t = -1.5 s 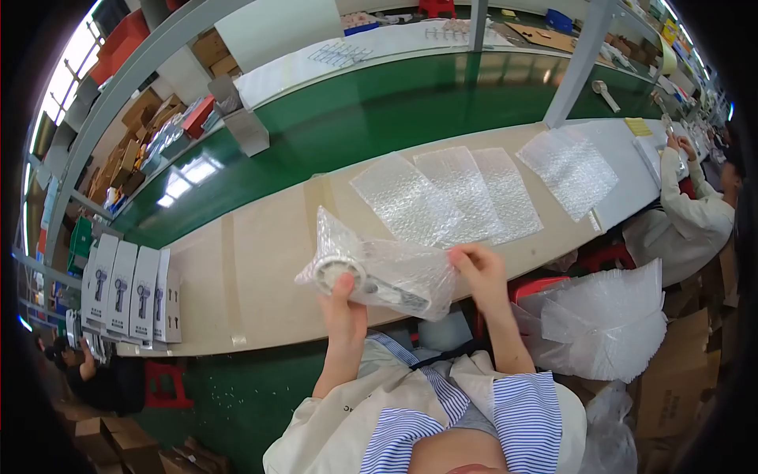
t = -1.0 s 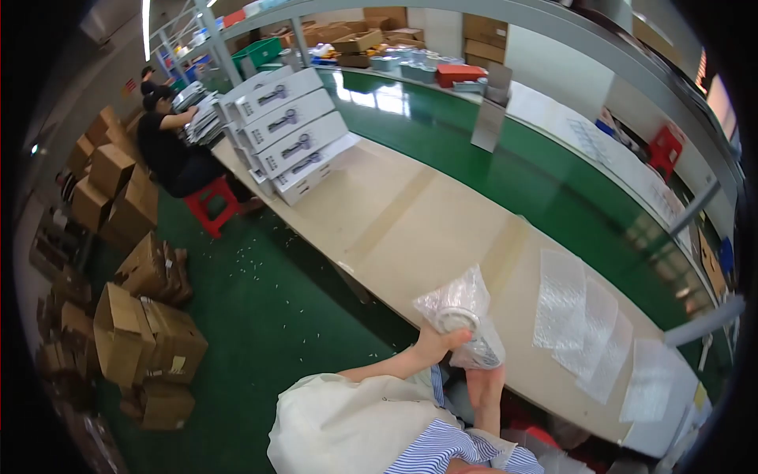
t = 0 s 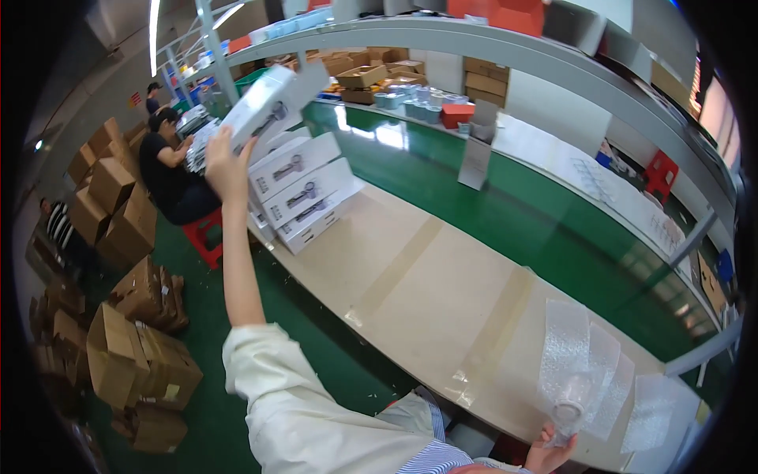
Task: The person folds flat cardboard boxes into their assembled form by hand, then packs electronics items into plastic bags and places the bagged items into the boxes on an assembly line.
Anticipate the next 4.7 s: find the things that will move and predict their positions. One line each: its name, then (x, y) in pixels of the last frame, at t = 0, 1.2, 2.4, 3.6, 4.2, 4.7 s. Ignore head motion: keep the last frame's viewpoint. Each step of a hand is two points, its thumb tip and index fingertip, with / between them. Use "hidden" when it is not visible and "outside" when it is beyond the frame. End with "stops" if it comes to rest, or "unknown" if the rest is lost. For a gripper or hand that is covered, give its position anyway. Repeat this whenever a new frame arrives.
white handheld fan in bubble bag: (570, 405) (616, 412) (584, 339) (621, 228) stops
white cardboard fan box: (263, 109) (530, 369) (567, 342) (601, 238) stops
white handheld fan: hidden hidden hidden hidden (691, 325) (703, 290)
bubble wrap bag: (565, 346) (565, 346) (565, 346) (533, 366) (503, 325) (532, 330)
left hand: (246, 137)/(228, 128) (501, 333)/(512, 326) (520, 355)/(524, 310) (480, 410)/(495, 394) (450, 387)/(464, 378) (504, 379)/(507, 373)
right hand: (577, 439)/(567, 415) (591, 438)/(591, 420) (560, 418)/(575, 413) (645, 348)/(655, 341) (678, 344)/(686, 355) (642, 309)/(635, 314)

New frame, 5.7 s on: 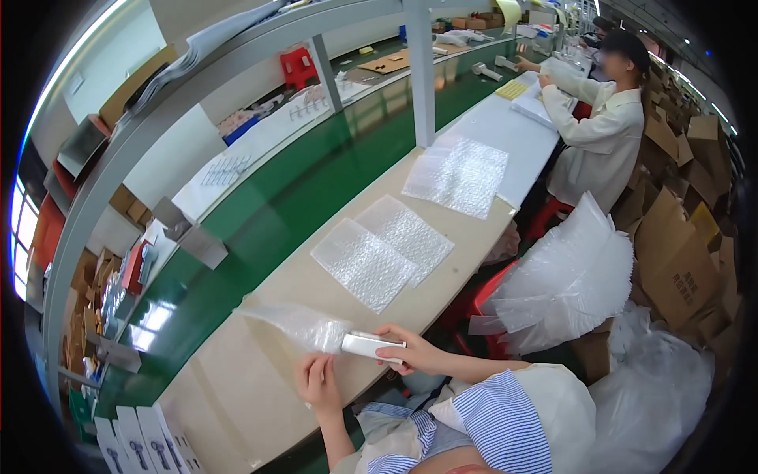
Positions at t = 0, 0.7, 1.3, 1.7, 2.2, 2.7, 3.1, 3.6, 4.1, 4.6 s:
white cardboard fan box: (158, 444) (158, 444) (158, 444) (158, 444) (158, 444) (158, 444) (162, 458) (278, 366) (279, 383) (272, 377)
white handheld fan: (353, 341) (295, 358) (295, 377) (264, 381) (263, 397) (424, 297) (419, 304) (366, 320) (237, 397) (206, 412)
bubble wrap bag: (302, 326) (295, 343) (308, 364) (280, 368) (273, 389) (424, 290) (417, 292) (364, 308) (242, 392) (207, 411)
left hand: (348, 363)/(331, 354) (369, 356)/(341, 347) (332, 350)/(320, 339) (296, 357)/(286, 344) (294, 388)/(289, 347) (349, 303)/(331, 280) (192, 455)/(174, 451) (289, 385)/(267, 365) (334, 364)/(279, 355) (348, 365)/(284, 366)
right hand: (377, 353)/(369, 339) (374, 355)/(369, 331) (374, 367)/(371, 340) (420, 319)/(421, 288) (379, 378)/(354, 363) (473, 284)/(469, 270) (477, 276)/(462, 265) (448, 266)/(432, 245) (359, 290)/(342, 251) (329, 363)/(305, 345)

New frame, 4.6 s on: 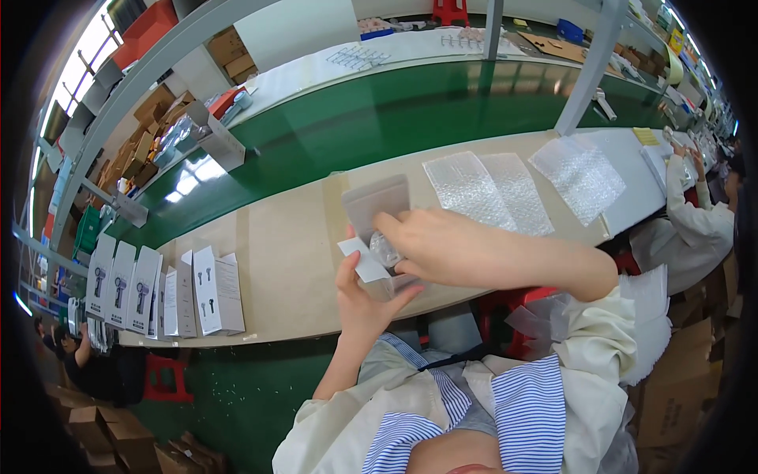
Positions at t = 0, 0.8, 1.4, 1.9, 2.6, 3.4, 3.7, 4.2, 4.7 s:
white cardboard fan box: (385, 255) (368, 84) (289, 112) stops
white handheld fan: (386, 249) (365, 55) (379, 44) (379, 44) (379, 44) (379, 44) (379, 44) hidden hidden
bubble wrap bag: (386, 249) (365, 55) (379, 44) (379, 44) (379, 44) (379, 44) (379, 44) hidden hidden
bubble wrap bag: (467, 192) (467, 192) (465, 196) (388, 241) (383, 236) (336, 248) stops
bubble wrap bag: (518, 194) (518, 194) (518, 194) (496, 196) (460, 221) (413, 246) stops
bubble wrap bag: hidden hidden hidden hidden (589, 169) (499, 190) stops
bubble wrap bag: hidden hidden hidden hidden hidden (582, 170) (574, 159) (556, 187) (551, 170)
left hand: (416, 286)/(359, 256) (368, 92)/(332, 71) (447, 272)/(456, 244) (394, 299)/(383, 282) (384, 290)/(376, 276) (414, 286)/(408, 258) (376, 279)/(363, 254) (377, 277)/(354, 252) (387, 266)/(362, 243)
right hand: (411, 274)/(397, 244) (456, 281)/(459, 273) (486, 240)/(485, 231) (485, 238)/(486, 225) (572, 188)/(575, 178) (538, 193)/(546, 185) (570, 165)/(578, 155) (542, 172)/(560, 170) (555, 159)/(553, 149)

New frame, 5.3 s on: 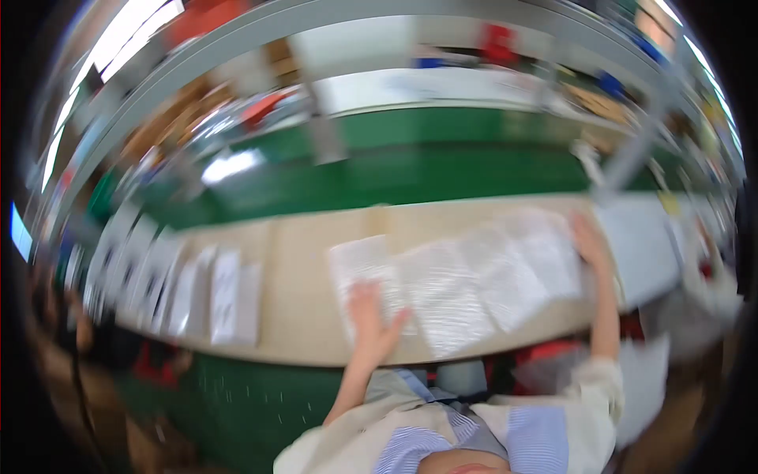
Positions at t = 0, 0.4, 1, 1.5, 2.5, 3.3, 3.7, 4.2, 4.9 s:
white handheld fan: (587, 160) (587, 160) (567, 158) (443, 321) (455, 322) (422, 334) (435, 325) (410, 310) (413, 336)
bubble wrap bag: (370, 288) (375, 294) (367, 288) (371, 282) (404, 267) (389, 294) (435, 311) (413, 300) (405, 321)
left hand: (402, 313)/(379, 283) (376, 350)/(373, 330) (373, 325)/(370, 320) (397, 300)/(395, 298) (429, 323)/(429, 317) (426, 319)/(426, 304) (413, 307)/(407, 291) (380, 288)/(378, 271) (372, 343)/(337, 290)
right hand: (575, 228)/(576, 217) (565, 180)/(568, 176) (562, 165)/(572, 163) (457, 347)/(462, 320) (474, 329)/(469, 314) (448, 345)/(451, 326) (448, 352)/(451, 332) (496, 335)/(509, 308) (452, 328)/(431, 315)

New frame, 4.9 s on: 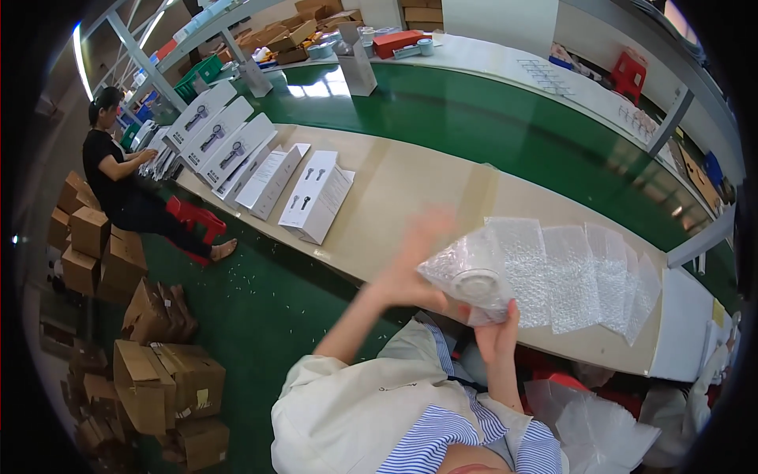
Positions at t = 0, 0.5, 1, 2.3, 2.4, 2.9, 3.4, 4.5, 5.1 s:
white cardboard fan box: (316, 196) (455, 236) (505, 257) (507, 257) (510, 257) (557, 184) (541, 198) (535, 231) (539, 101)
white handheld fan: (478, 288) (584, 285) (568, 246) (497, 256) (501, 255) (552, 174) (549, 189) (544, 203) (539, 74)
bubble wrap bag: (471, 275) (586, 276) (560, 246) (502, 251) (506, 251) (558, 175) (551, 185) (544, 203) (539, 74)
white handheld fan: (716, 255) (716, 255) (716, 255) (716, 255) (716, 255) (716, 255) (716, 255) (716, 255) (663, 214)
left hand: (441, 277)/(428, 214) (454, 274)/(416, 192) (493, 296)/(478, 247) (497, 303)/(473, 252) (501, 302)/(477, 252) (551, 215)/(542, 157) (550, 229)/(536, 186) (538, 248)/(532, 186) (544, 105)/(523, 62)
right hand: (510, 300)/(494, 281) (630, 304)/(614, 272) (606, 252)/(612, 222) (547, 280)/(562, 238) (549, 279)/(562, 239) (600, 223)/(620, 194) (576, 208)/(592, 186) (563, 212)/(557, 193) (653, 242)/(667, 235)

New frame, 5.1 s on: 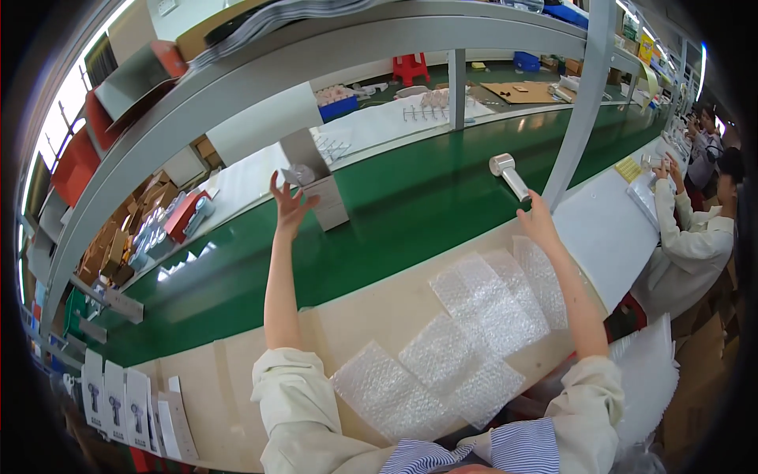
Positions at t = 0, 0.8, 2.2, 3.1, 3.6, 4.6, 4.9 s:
white handheld fan: (509, 175) (462, 225) (429, 420) (415, 430) (400, 420) (361, 441) (382, 434)
bubble wrap bag: (388, 395) (378, 382) (383, 347) (364, 377) (398, 387) (362, 404) (388, 392)
left hand: (319, 198)/(278, 168) (416, 438)/(407, 427) (403, 426)/(400, 425) (384, 418)/(373, 393) (391, 423)/(379, 399) (325, 426)/(333, 393) (356, 439)/(312, 405)
right hand: (517, 211)/(528, 189) (488, 246)/(476, 262) (459, 425)/(433, 437) (443, 446)/(446, 424) (430, 439)/(432, 415) (410, 429)/(398, 418) (439, 427)/(416, 418)

